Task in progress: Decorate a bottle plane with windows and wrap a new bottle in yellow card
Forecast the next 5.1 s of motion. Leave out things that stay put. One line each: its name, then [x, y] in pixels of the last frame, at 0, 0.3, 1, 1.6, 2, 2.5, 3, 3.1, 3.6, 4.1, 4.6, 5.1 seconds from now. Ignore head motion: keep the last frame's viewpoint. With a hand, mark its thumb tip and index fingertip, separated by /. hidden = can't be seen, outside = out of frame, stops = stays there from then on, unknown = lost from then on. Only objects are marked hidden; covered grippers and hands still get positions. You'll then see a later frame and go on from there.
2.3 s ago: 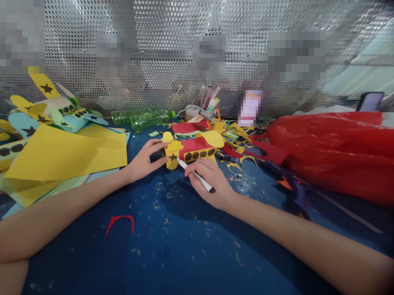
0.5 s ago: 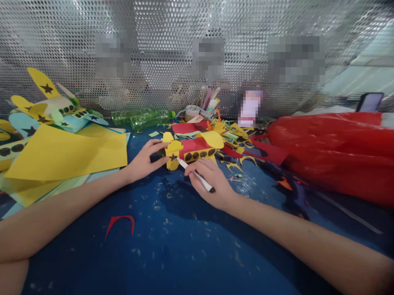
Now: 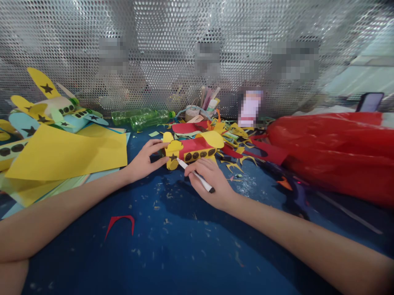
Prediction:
left hand: [168, 158]/[170, 145] [168, 157]/[170, 145] [168, 157]/[170, 145] [168, 157]/[170, 145] [168, 157]/[170, 145] [168, 157]/[170, 145] [168, 157]/[170, 145] [168, 157]/[170, 145] [168, 157]/[170, 145] [168, 157]/[170, 145] [168, 157]/[170, 145] [166, 154]/[167, 135]

